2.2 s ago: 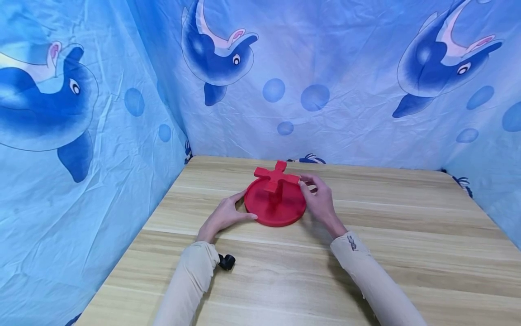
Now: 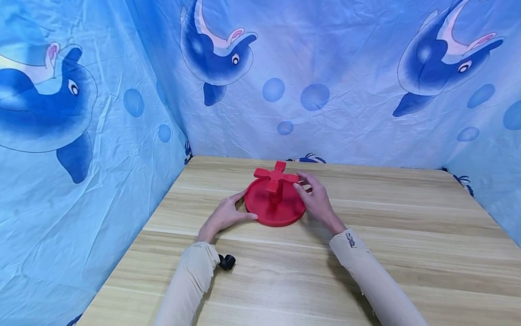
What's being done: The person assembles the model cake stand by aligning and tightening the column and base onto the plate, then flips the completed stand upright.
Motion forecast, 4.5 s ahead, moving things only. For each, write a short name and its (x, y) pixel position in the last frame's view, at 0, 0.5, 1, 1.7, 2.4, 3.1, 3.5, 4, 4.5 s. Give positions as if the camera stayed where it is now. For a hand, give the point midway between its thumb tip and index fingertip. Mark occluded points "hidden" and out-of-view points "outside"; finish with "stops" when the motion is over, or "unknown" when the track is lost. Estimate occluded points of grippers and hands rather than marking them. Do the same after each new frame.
right hand: (292, 180) (289, 187) (283, 192) (293, 184) (290, 184) stops

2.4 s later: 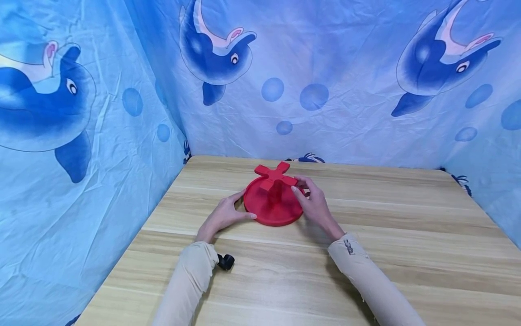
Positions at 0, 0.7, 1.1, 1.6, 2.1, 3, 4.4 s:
right hand: (289, 184) (288, 185) (287, 186) (287, 186) (288, 186) (300, 203) (302, 202)

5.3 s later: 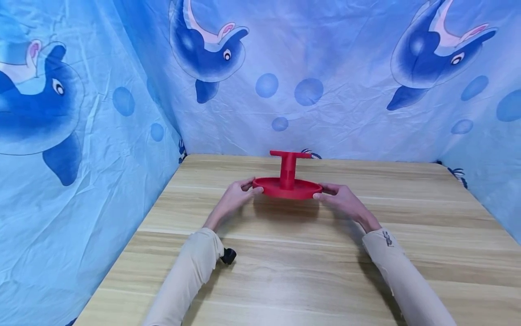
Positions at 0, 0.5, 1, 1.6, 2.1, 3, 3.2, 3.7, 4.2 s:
red cross-shaped base with column: (290, 156) (290, 151) (291, 152) hidden hidden hidden hidden (292, 217) (292, 217)
left hand: (254, 182) (259, 176) (261, 174) (258, 176) stops
right hand: (312, 190) (315, 179) (316, 176) (318, 181) (320, 181) (324, 184) stops

